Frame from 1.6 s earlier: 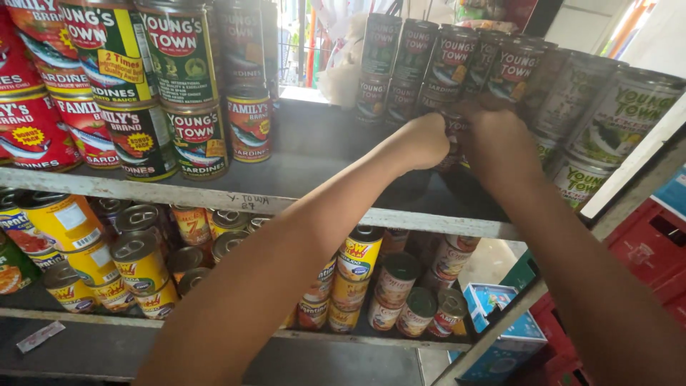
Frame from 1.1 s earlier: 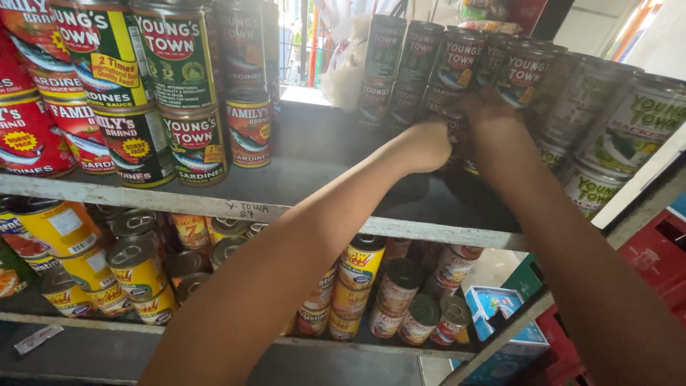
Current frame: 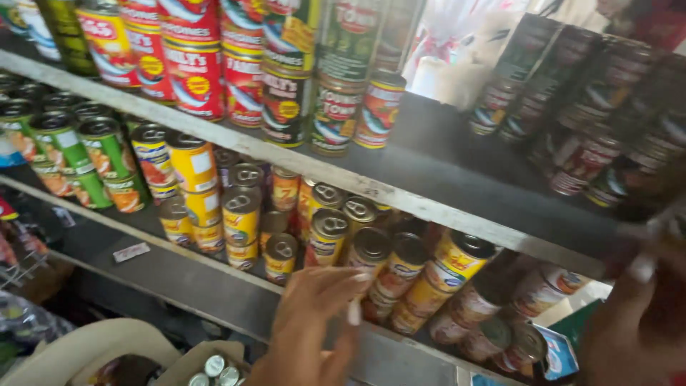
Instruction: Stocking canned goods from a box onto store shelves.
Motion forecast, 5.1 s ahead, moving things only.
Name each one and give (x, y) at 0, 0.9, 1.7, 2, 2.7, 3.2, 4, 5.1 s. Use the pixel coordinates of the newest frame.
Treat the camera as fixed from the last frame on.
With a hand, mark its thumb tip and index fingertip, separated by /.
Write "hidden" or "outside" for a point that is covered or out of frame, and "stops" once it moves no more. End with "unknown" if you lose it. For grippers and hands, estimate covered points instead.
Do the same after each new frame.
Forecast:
white and green Young's Town mackerel can: hidden hidden outside outside outside (216, 342) (589, 239) outside
left hand: (344, 317)/(358, 279) outside outside outside outside (212, 377)/(193, 373) (556, 290)/(555, 219) (659, 138)/(651, 98)
right hand: (636, 278)/(624, 270) (187, 362)/(175, 352) outside outside outside (241, 349)/(238, 325) (606, 286)/(658, 257) outside

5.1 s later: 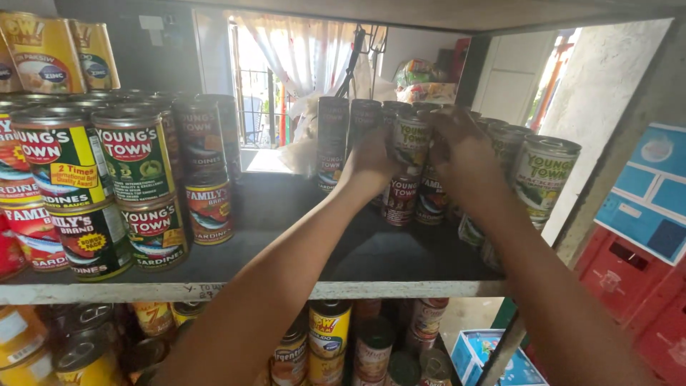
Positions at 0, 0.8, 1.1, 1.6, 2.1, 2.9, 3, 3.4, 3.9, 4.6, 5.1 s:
left hand: (412, 167)/(398, 141) (401, 169)/(389, 140) (390, 141)/(370, 105) (116, 383)/(72, 359) outside outside outside outside outside outside outside
right hand: (440, 146)/(422, 116) (429, 159)/(421, 118) (439, 167)/(432, 130) (430, 266)/(432, 239) outside outside outside outside outside outside unknown

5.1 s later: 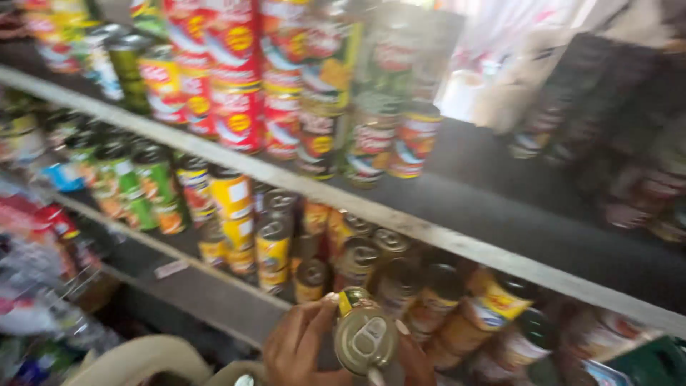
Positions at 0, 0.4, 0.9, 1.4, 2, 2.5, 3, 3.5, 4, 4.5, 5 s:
green and yellow Young's Town sardine can: (362, 330) (675, 325) outside outside outside outside stops
left hand: (349, 359)/(328, 302) (663, 374)/(617, 286) outside outside outside outside (246, 360)/(242, 342) outside outside outside outside

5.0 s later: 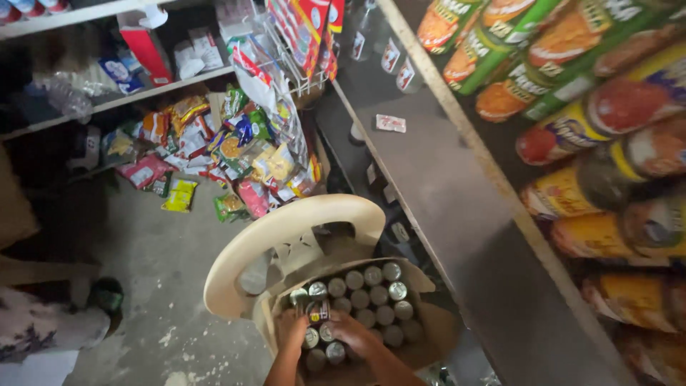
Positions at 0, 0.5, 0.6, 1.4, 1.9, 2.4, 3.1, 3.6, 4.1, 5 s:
black Family's Brand sardine can: (314, 311) (371, 330) (388, 331) outside hidden hidden hidden hidden hidden hidden
left hand: (307, 313)/(304, 313) (374, 344)/(352, 307) (394, 345)/(378, 308) outside unknown
right hand: (325, 332)/(313, 320) (382, 345)/(380, 314) (397, 348)/(398, 316) unknown

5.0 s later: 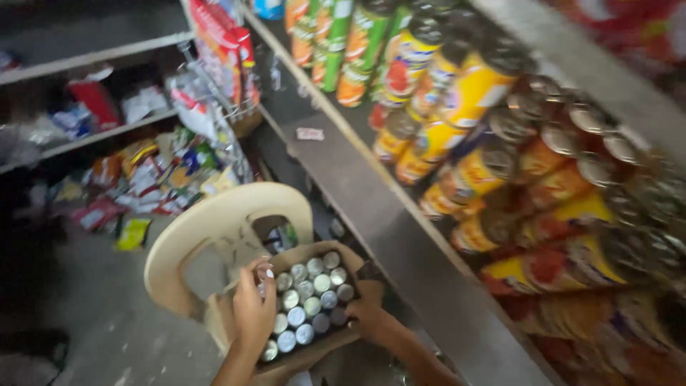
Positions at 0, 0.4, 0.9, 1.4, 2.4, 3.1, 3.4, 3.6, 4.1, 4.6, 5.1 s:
red Family's Brand sardine can: hidden hidden hidden (346, 320) (409, 296) outside outside outside outside outside outside
left hand: (268, 273)/(263, 263) (271, 302)/(268, 291) (323, 325)/(322, 323) (330, 316)/(333, 303) (416, 339)/(408, 291) unknown
right hand: (349, 327)/(347, 318) (352, 301)/(348, 297) (353, 300)/(353, 289) (355, 304)/(358, 308) (437, 310)/(443, 271) unknown

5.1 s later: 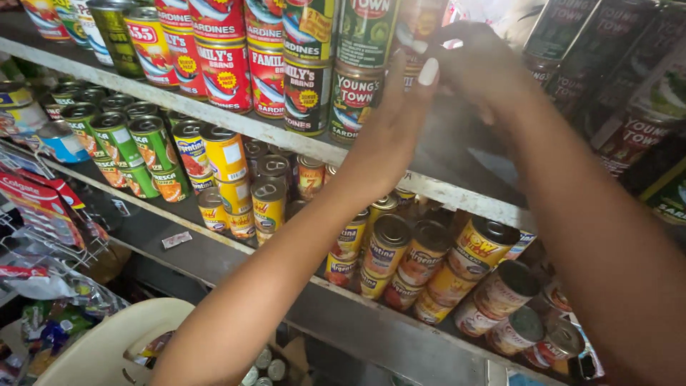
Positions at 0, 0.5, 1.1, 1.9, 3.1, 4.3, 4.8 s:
dark green Young's Town sardine can: hidden hidden hidden outside (235, 340) (529, 87) (545, 38)
left hand: (430, 80)/(399, 50) (263, 228)/(253, 182) (213, 340)/(209, 330) outside (223, 337)/(222, 312) (529, 116)/(519, 16) (524, 30)/(535, 4)
right hand: (430, 53)/(429, 40) (361, 218)/(349, 195) (240, 329)/(235, 323) outside (249, 331)/(250, 315) (550, 172)/(575, 84) (564, 53)/(551, 37)

